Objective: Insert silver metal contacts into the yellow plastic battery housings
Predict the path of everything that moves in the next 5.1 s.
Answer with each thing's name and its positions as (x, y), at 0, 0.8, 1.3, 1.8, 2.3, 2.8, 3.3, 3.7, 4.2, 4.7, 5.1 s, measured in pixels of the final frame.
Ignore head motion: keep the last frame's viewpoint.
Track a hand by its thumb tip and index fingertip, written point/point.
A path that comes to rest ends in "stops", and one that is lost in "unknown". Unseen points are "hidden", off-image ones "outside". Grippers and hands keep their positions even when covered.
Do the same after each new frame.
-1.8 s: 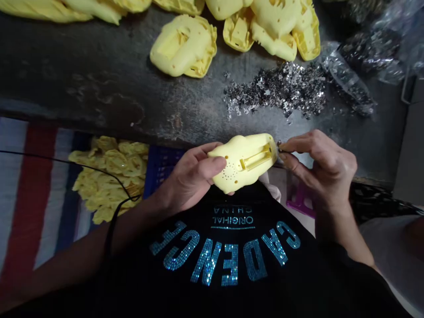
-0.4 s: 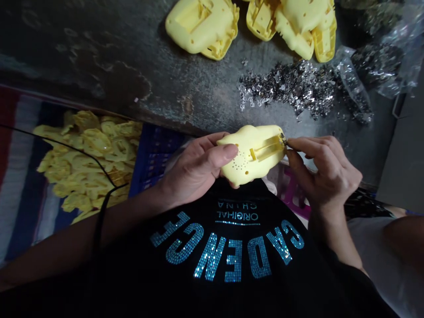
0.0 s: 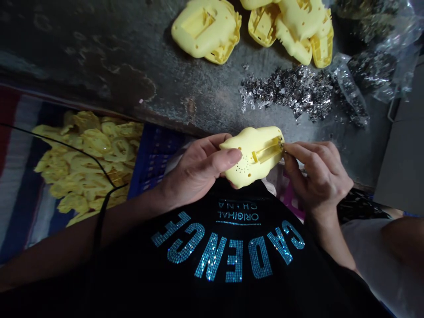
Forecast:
yellow plastic battery housing: (252, 155) (260, 157) (273, 174) (278, 181) (265, 167) (255, 182) (254, 140) (211, 129) (216, 133) (227, 138) (232, 148)
silver metal contact: hidden hidden hidden hidden hidden hidden hidden hidden hidden (270, 120) (254, 143)
left hand: (249, 153)/(239, 157) (252, 182)/(248, 166) (248, 227)/(280, 152) (258, 225)/(290, 167) (255, 191)/(253, 181) (251, 198)/(247, 188) (244, 160)/(230, 129) (190, 131)/(185, 129) (201, 124)/(192, 127) (216, 131)/(200, 133) (227, 140)/(210, 142)
right hand: (287, 157)/(280, 147) (279, 150)/(280, 132) (281, 160)/(288, 145) (290, 168)/(301, 149) (275, 165)/(293, 139) (264, 165)/(260, 158) (259, 160)/(259, 142) (270, 117)/(272, 112) (280, 127)/(274, 130) (268, 124)/(268, 125) (258, 148)/(255, 146)

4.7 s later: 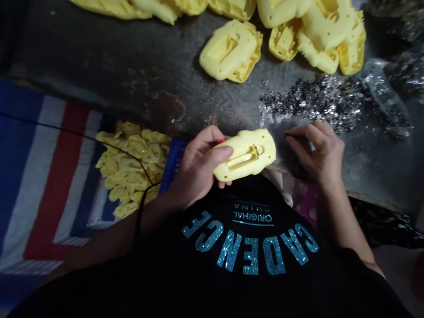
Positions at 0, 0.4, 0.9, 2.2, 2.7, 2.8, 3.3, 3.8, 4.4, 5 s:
yellow plastic battery housing: (244, 155) (249, 167) (251, 174) (254, 173) (271, 166) (274, 166) (286, 170) (221, 149) (210, 143) (230, 158)
silver metal contact: (288, 133) (270, 163) (270, 173) (270, 167) hidden hidden hidden hidden hidden hidden
left hand: (234, 149)/(220, 150) (244, 160)/(229, 160) (249, 168)/(234, 167) (255, 167)/(237, 167) (272, 188)/(261, 185) (276, 191)/(268, 184) (282, 212)/(281, 189) (218, 156)/(217, 140) (208, 147)/(204, 133) (228, 160)/(226, 146)
right hand: (285, 138)/(286, 138) (275, 168)/(272, 168) (276, 179)/(267, 177) (282, 177)/(270, 168) (269, 176)/(279, 136) (272, 173)/(283, 136) (291, 172)/(307, 146) (271, 132)/(267, 130) (266, 166)/(258, 162) (256, 163)/(260, 164)

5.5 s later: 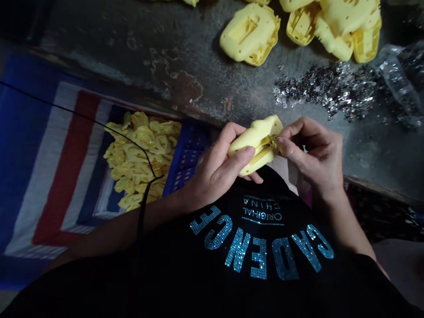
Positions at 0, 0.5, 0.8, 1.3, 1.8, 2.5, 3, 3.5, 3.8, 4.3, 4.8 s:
yellow plastic battery housing: (256, 145) (263, 146) (264, 147) (263, 146) (278, 147) (315, 172) (233, 131) hidden hidden hidden hidden
yellow plastic battery housing: (246, 31) (246, 31) (246, 31) (246, 31) (246, 31) (246, 31) (246, 31) (243, 31) (245, 38) (258, 144) (276, 138)
left hand: (257, 148)/(253, 141) (264, 156)/(260, 146) (268, 156)/(260, 149) (264, 150)/(258, 146) (289, 173)/(280, 157) (310, 221)/(321, 166) (211, 148)/(211, 133) unknown
right hand: (271, 142)/(279, 145) (276, 140)/(283, 147) (278, 140)/(283, 149) (288, 139)/(287, 137) (277, 149)/(287, 119) (312, 173)/(351, 136) (273, 126)/(286, 83) (246, 60)/(234, 46) (256, 68)/(249, 58) (311, 144)/(302, 134) (323, 122)/(321, 123)

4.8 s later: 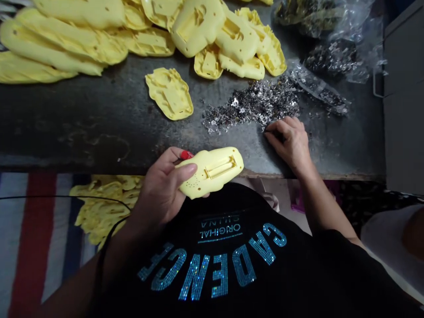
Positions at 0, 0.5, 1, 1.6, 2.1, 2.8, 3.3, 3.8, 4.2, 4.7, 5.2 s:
yellow plastic battery housing: (211, 171) (199, 186) (190, 196) (193, 193) (204, 190) (240, 209) (189, 180) (201, 178) (202, 190) (172, 184) (170, 216)
silver metal contact: (264, 130) (235, 164) (231, 165) (231, 168) (233, 173) hidden hidden hidden hidden hidden hidden
left hand: (204, 166)/(189, 161) (202, 184)/(185, 181) (199, 188)/(181, 188) (199, 184)/(184, 185) (215, 203)/(195, 196) (241, 256)/(258, 182) (186, 174)/(191, 170) (200, 195)/(197, 188) (190, 194)/(194, 195) (160, 177)/(160, 188) (165, 229)/(168, 223)
right hand: (266, 134)/(266, 134) (242, 170)/(238, 170) (238, 173)/(230, 174) (243, 176)/(226, 174) (228, 179)/(231, 160) (257, 188)/(258, 169) (232, 186)/(233, 161) (211, 184)/(222, 170) (234, 160)/(235, 146) (219, 157)/(220, 154) (211, 130)/(213, 131)

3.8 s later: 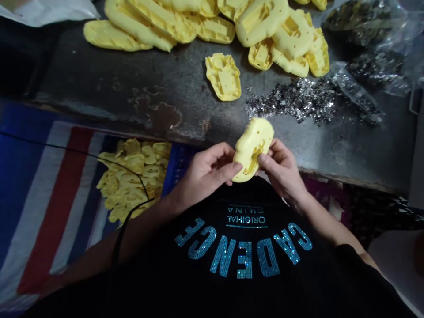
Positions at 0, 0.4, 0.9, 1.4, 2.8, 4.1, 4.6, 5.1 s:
yellow plastic battery housing: (252, 149) (241, 166) (221, 154) (223, 180) (236, 164) hidden hidden (250, 159)
silver metal contact: hidden hidden hidden (247, 110) (263, 162) hidden (256, 158) (266, 155)
left hand: (245, 165)/(238, 162) (230, 166)/(230, 170) (212, 144)/(205, 156) (214, 187)/(211, 186) (236, 155)/(217, 170) unknown
right hand: (258, 157)/(261, 150) (274, 144)/(276, 132) (259, 140)/(259, 137) (251, 116)/(252, 118) (263, 166)/(264, 164) (269, 166)/(255, 161) (268, 169)/(254, 161) (276, 162)/(265, 157)

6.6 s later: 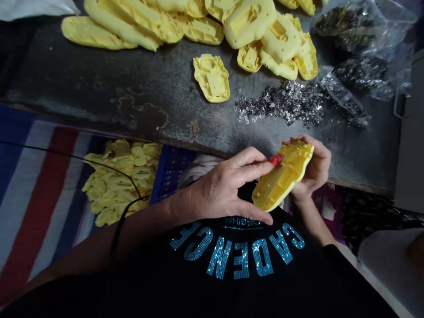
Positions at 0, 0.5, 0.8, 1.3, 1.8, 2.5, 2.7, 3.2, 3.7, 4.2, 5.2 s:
yellow plastic battery housing: (283, 175) (222, 170) (188, 151) (196, 149) (204, 148) (215, 154) (218, 156) (222, 163) (222, 164) (219, 162) (259, 171)
silver metal contact: hidden hidden hidden hidden (255, 126) (258, 167) (258, 165) (243, 154) (231, 156) (234, 154) hidden
right hand: (279, 167)/(298, 136) (238, 167)/(238, 138) (261, 126)/(255, 123) (261, 132)/(252, 127) (261, 133)/(254, 129) (261, 168)/(259, 167) (260, 166)/(261, 164) (248, 160)/(245, 158) (228, 159)/(242, 152) (234, 156)/(246, 151) (264, 173)/(278, 142)

